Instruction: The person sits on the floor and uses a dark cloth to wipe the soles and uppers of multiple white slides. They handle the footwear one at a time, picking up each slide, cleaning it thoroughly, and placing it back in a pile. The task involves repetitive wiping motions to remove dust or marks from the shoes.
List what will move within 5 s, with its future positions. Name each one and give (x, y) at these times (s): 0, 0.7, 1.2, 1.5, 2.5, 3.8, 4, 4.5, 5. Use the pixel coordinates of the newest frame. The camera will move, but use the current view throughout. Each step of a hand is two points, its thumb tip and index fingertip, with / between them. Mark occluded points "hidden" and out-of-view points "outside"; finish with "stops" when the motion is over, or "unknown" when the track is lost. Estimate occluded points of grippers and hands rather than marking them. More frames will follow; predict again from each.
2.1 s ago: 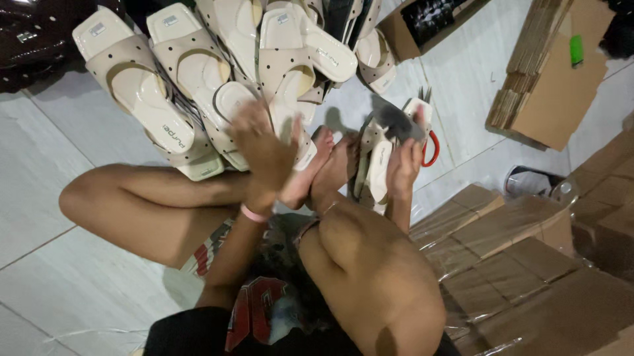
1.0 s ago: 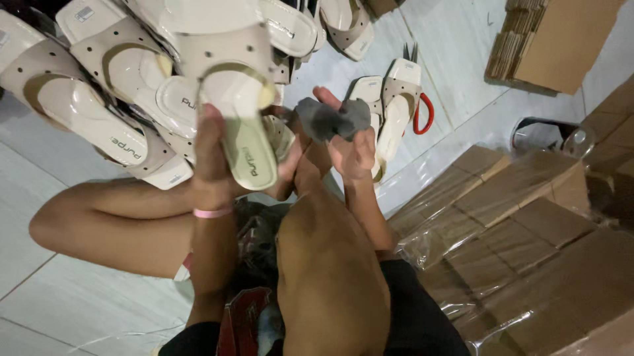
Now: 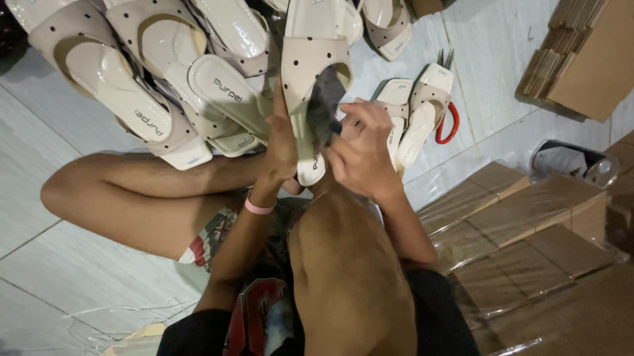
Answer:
dark gray cloth: (325, 104) (329, 116) (342, 109) (339, 106) (349, 81) (374, 57) (313, 103) (339, 116) (338, 118)
white polka-dot slide: (313, 89) (320, 89) (318, 90) (321, 89) (345, 55) (343, 45) (334, 52) (334, 59) (335, 63)
left hand: (314, 127)/(290, 74) (300, 120)/(290, 74) (302, 126)/(290, 71) (296, 123)/(285, 76) (342, 119)/(311, 44) (339, 125)/(304, 46) (332, 128)/(301, 47) (331, 132)/(300, 52) (333, 133)/(301, 52)
right hand: (336, 140)/(346, 137) (325, 130)/(345, 126) (346, 118)/(344, 103) (349, 129)/(347, 115) (360, 112)/(353, 97) (363, 95)/(361, 72) (334, 113)/(330, 103) (354, 136)/(341, 127) (352, 131)/(344, 129)

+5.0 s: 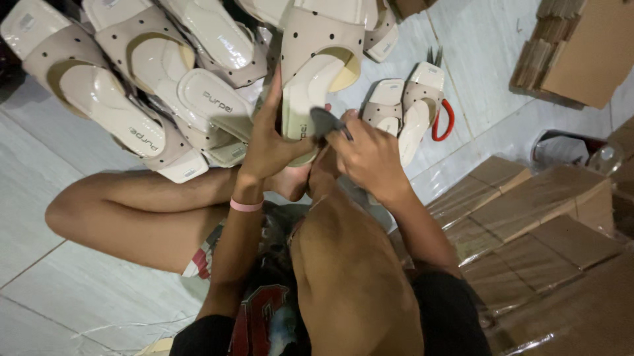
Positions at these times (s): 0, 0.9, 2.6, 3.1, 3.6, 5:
dark gray cloth: (327, 122) (399, 89) hidden hidden hidden (275, 102)
white polka-dot slide: (317, 67) (349, 102) (326, 92) stops
white polka-dot slide: (224, 107) (224, 107) (256, 218) (248, 195) (164, 128) (238, 82)
left hand: (322, 136)/(284, 59) (353, 148)/(338, 107) (247, 229)/(265, 200) (275, 232)/(280, 165) (144, 163)/(214, 114) (185, 110)/(250, 81)
right hand: (341, 133)/(333, 132) (394, 103)/(396, 90) unknown

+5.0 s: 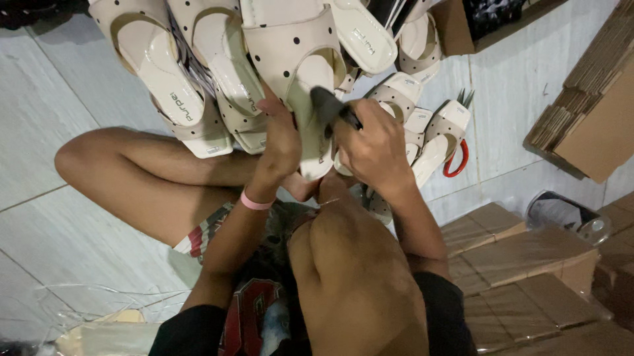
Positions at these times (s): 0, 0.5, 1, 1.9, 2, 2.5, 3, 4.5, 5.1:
dark gray cloth: (330, 107) (347, 122) (353, 125) (340, 149) (352, 149) (420, 35) (417, 126) (343, 123) (357, 143)
white polka-dot slide: (300, 79) (329, 88) (346, 85) (356, 115) (330, 139) (328, 152) (292, 179) stops
white polka-dot slide: (359, 30) (359, 30) (359, 30) (359, 30) (359, 30) (358, 34) (359, 71) (350, 77) (341, 81)
left hand: (242, 93)/(304, 80) (260, 88)/(323, 83) (278, 72)/(341, 71) (321, 122)/(330, 97) (318, 150)/(318, 114) (320, 169)/(298, 134) (367, 106)/(351, 70) (325, 104)/(313, 66) (314, 100)/(301, 68)
right hand: (345, 131)/(343, 126) (365, 143)/(348, 131) (371, 150)/(356, 141) (353, 164)/(342, 155) (367, 161)/(360, 154) (372, 56)/(400, 23) (388, 135)/(409, 115) (363, 135)/(352, 124) (366, 165)/(361, 150)

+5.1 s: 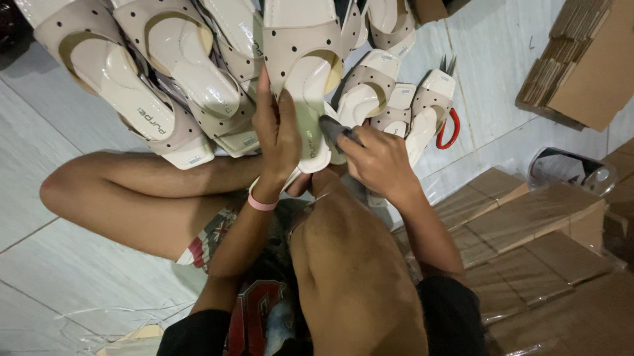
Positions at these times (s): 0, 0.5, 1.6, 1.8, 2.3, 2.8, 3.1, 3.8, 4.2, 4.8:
dark gray cloth: (336, 132) (315, 124) (421, 197) (432, 185) (428, 176) (415, 150) (420, 196) (428, 164) (462, 152) (470, 150)
white polka-dot slide: (363, 97) (363, 97) (363, 97) (363, 97) (363, 97) (363, 97) (348, 139) (398, 63) (387, 58) (416, 87)
white polka-dot slide: (289, 180) (289, 180) (316, 142) (342, 159) (408, 111) (398, 112) (387, 155) (391, 128) (375, 112) (395, 131)
white polka-dot slide: (305, 69) (324, 68) (434, 146) (441, 121) (441, 121) (441, 121) (441, 121) (441, 121) (440, 122) (449, 143)
white polka-dot slide: (427, 116) (427, 116) (427, 116) (427, 116) (427, 116) (427, 116) (427, 116) (427, 116) (451, 69) (466, 109)
left hand: (283, 93)/(263, 62) (304, 95)/(287, 67) (333, 169)/(336, 132) (328, 169)/(340, 152) (408, 126)/(416, 125) (386, 128)/(385, 115) (359, 129)/(354, 96) (370, 97)/(372, 82) (379, 108)/(362, 62) (407, 138)/(404, 89)
right hand: (349, 152)/(340, 138) (333, 149)/(329, 135) (421, 190)/(417, 182) (419, 172)/(439, 178) (408, 183)/(426, 164) (380, 154)/(406, 140) (391, 203)/(414, 184) (397, 171)/(429, 152) (418, 148)/(466, 152) (432, 152)/(475, 147)

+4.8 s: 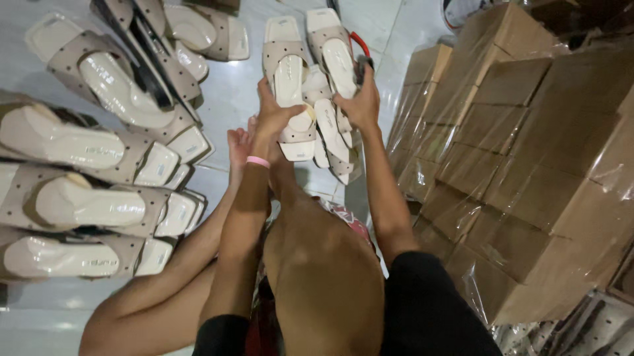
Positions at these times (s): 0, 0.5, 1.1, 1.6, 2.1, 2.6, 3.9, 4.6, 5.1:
dark gray cloth: (363, 69) (398, 111) (407, 102) (364, 175) (369, 166) (379, 154) (177, 92) (152, 124) (146, 159)
white polka-dot slide: (284, 59) (292, 88) (313, 82) (307, 78) stops
white polka-dot slide: (294, 109) (304, 132) (315, 121) (300, 130) stops
white polka-dot slide: (342, 79) (375, 117) (379, 114) (380, 102) stops
white polka-dot slide: (329, 42) (389, 77) (395, 73) (395, 57) stops
white polka-dot slide: (316, 87) (316, 87) (316, 87) (361, 79) (353, 83) (345, 96) (305, 112) stops
white polka-dot slide: (333, 138) (333, 138) (333, 138) (357, 138) (353, 138) (343, 144) (175, 224) stops
white polka-dot slide: (54, 138) (54, 138) (54, 138) (54, 138) (54, 138) (54, 138) (54, 138) (72, 150) (88, 161)
left hand: (305, 106)/(269, 73) (317, 135)/(277, 104) (345, 145)/(330, 93) (347, 123)/(348, 76) (348, 116)/(343, 84) (341, 115)/(343, 89) (58, 199)/(17, 214) unknown
right hand: (336, 97)/(365, 63) (365, 128)/(404, 108) (382, 100)/(416, 93) (333, 191)/(369, 167) (335, 180)/(368, 157) (346, 159)/(378, 148) (180, 98)/(173, 97) (157, 135)/(161, 138) (181, 161)/(159, 160)

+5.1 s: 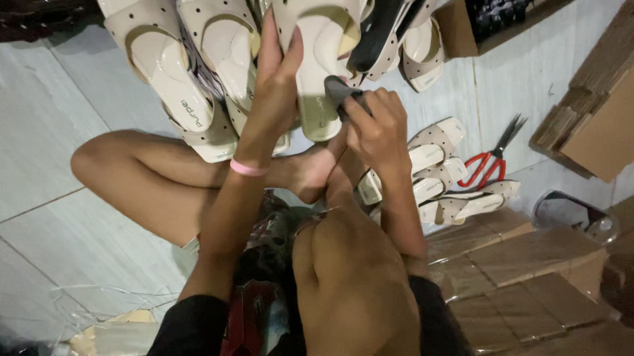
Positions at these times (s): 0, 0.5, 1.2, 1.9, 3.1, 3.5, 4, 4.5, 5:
dark gray cloth: (340, 93) (330, 113) (327, 106) (358, 133) (426, 130) (393, 96) (367, 125) (380, 125) (349, 124)
white polka-dot slide: (317, 54) (316, 66) (327, 77) (341, 79) (405, 122) stops
white polka-dot slide: (293, 69) (293, 69) (293, 69) (293, 69) (293, 69) (296, 62) (301, 155) (328, 96) (335, 93)
left hand: (293, 36)/(281, 1) (304, 64)/(284, 25) (319, 80)/(300, 36) (319, 64)/(316, 18) (344, 110)/(330, 74) (290, 98)/(304, 86) (278, 120)/(286, 83) (291, 96)/(347, 69) (309, 94)/(348, 76)
right hand: (355, 120)/(350, 105) (344, 128)/(340, 116) (349, 120)/(342, 99) (369, 150)/(365, 143) (426, 137)/(415, 127) (385, 112)/(385, 107) (376, 123)/(361, 114) (369, 139)/(371, 130) (358, 153)/(353, 140)

